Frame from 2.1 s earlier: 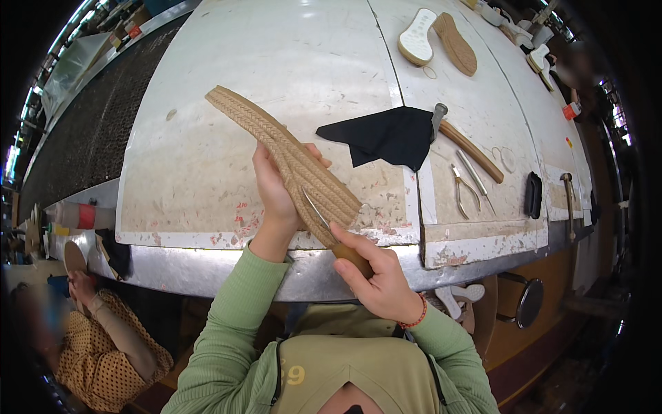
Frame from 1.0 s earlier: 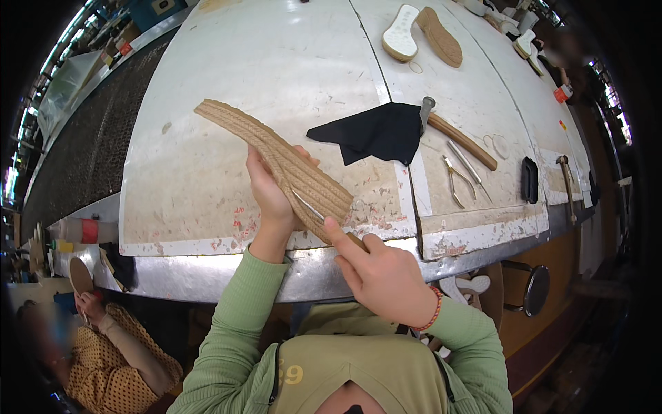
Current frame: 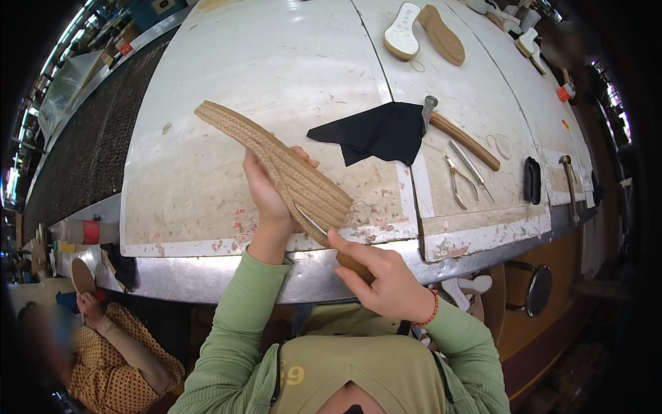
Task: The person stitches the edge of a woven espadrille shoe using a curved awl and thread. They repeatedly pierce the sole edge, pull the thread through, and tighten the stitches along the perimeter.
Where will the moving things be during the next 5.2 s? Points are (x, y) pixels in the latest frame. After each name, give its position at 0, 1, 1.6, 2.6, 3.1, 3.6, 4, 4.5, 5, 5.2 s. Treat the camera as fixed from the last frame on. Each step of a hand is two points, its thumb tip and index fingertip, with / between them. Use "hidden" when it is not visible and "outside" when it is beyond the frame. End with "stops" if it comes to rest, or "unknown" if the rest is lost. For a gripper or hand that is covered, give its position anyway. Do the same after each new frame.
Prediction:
woven jute wedge sole: (280, 164) (282, 167) (311, 179) (327, 182) (328, 182) (328, 181) (328, 181) (323, 186) stops
curved awl with wooden handle: (339, 252) (343, 248) (380, 236) (365, 241) (355, 239) (367, 237) (357, 235) (343, 239) (359, 237) (353, 236)
left hand: (247, 149)/(282, 144) (248, 152)/(281, 143) (279, 146)/(316, 147) (313, 204)/(305, 187) (311, 205)/(306, 188) (316, 194)/(311, 171) (319, 189)/(317, 167) (312, 194)/(313, 171) (311, 189)/(310, 170) (313, 188)/(312, 171)
right hand: (343, 273)/(332, 234) (345, 277)/(335, 239) (373, 257)/(377, 216) (366, 263)/(361, 225) (357, 258)/(351, 222) (368, 256)/(362, 220) (359, 253)/(352, 220) (341, 265)/(342, 224) (358, 257)/(353, 221) (352, 255)/(347, 221)

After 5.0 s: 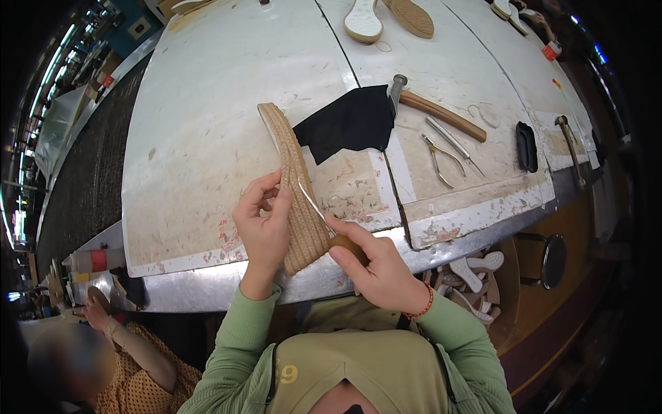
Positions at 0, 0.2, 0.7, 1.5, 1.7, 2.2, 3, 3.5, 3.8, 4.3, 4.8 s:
curved awl with wooden handle: (334, 234) (329, 234) (333, 233) (328, 219) (331, 219) (332, 217) (344, 200) (344, 198) (343, 184) stops
left hand: (285, 192)/(281, 174) (286, 190)/(284, 174) (285, 189)/(281, 172) (286, 173)/(286, 168) (286, 173)/(285, 168) (290, 171)/(288, 173) (284, 155)/(270, 137) (285, 156)/(271, 136) (286, 157)/(271, 133) stops
right hand: (335, 254)/(327, 219) (330, 253)/(323, 219) (341, 256)/(330, 218) (331, 233)/(321, 201) (336, 232)/(324, 201) (332, 233)/(324, 197) (346, 216)/(335, 185) (349, 211)/(333, 183) (353, 201)/(336, 177) (353, 211)/(337, 180) (350, 207)/(331, 180)

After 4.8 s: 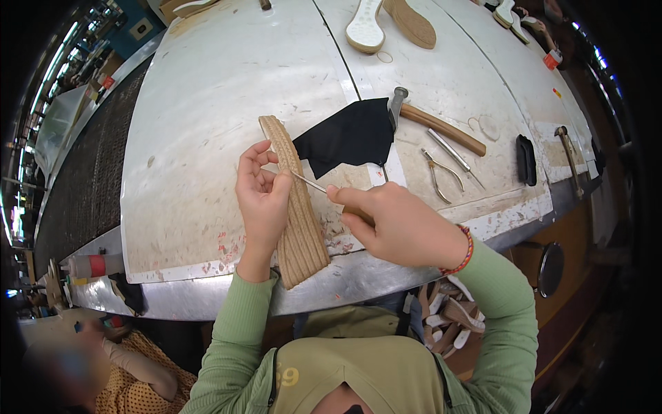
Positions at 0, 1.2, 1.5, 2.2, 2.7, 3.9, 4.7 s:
curved awl with wooden handle: (340, 202) (341, 242) (338, 242) (365, 236) (340, 234) (348, 247) (392, 177)
left hand: (287, 170)/(270, 142) (287, 219)/(279, 208) (288, 220)/(279, 210) (281, 215)/(278, 211) (281, 214)/(280, 208) (285, 216)/(284, 211) (278, 213)/(277, 215)
right hand: (348, 222)/(329, 195) (352, 257)/(334, 230) (351, 253)/(332, 231) (357, 240)/(343, 209) (345, 242)/(327, 219) (344, 239)/(327, 220) (415, 164)/(416, 157)

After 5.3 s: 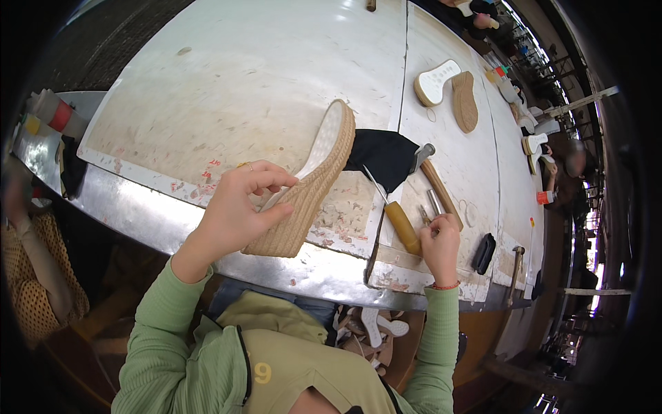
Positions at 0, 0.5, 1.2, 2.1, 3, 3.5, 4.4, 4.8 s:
small metal nippers: (426, 217) (341, 270) (315, 265) (318, 198) (324, 207) (313, 206) stops
left hand: (289, 208)/(294, 183) (333, 273)/(338, 253) (301, 243)/(299, 244) (292, 192)/(290, 190) (296, 204)/(295, 195) stops
right hand: (430, 228)/(433, 229) (354, 272)/(352, 281) (331, 270)/(312, 275) (333, 203)/(329, 220) (342, 215)/(341, 232) (334, 204)/(329, 228) (323, 219)/(330, 220) (331, 218)/(321, 239)

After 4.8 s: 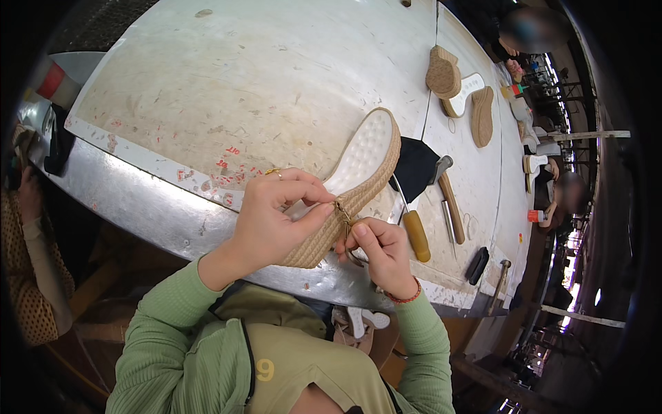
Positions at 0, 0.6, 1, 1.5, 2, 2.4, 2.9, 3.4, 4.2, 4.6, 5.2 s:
right hand: (356, 226)/(341, 245) (358, 224)/(350, 244) (367, 221)/(360, 249) (361, 223)/(365, 241) (353, 226)/(362, 227) (361, 224)/(350, 242) (361, 220)/(357, 241) (359, 225)/(351, 239) (359, 226)/(352, 241) stops

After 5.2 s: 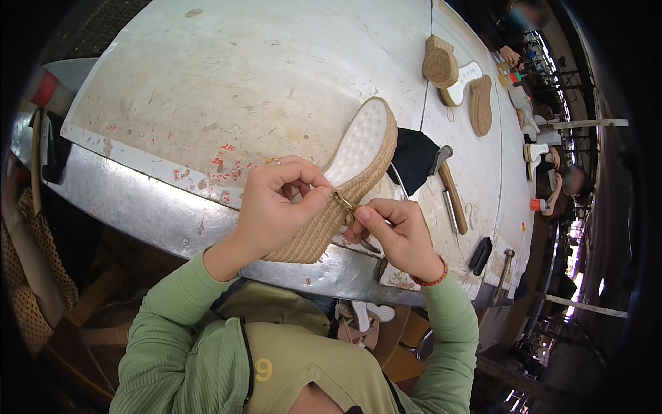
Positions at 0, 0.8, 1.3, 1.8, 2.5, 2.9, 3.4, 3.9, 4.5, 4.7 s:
small metal nippers: (355, 213) (354, 206) (353, 207) (353, 209) (352, 211) (400, 203) (437, 206) stops
left hand: (324, 190)/(324, 190) (323, 198)/(322, 197) (324, 200)/(324, 198) (325, 201)/(325, 197) (323, 198)/(324, 193) (323, 199)/(320, 189) (326, 195)/(319, 188) (317, 200)/(313, 189) (360, 151)/(341, 103) (395, 145)/(364, 90)
right hand: (355, 218)/(357, 233) (358, 210)/(372, 222) (352, 217)/(366, 232) (347, 218)/(366, 227) (350, 215)/(357, 237) (398, 202)/(387, 218) (437, 209)/(442, 209) (398, 206)/(409, 194) (444, 225)/(452, 215) (448, 237)/(453, 227)

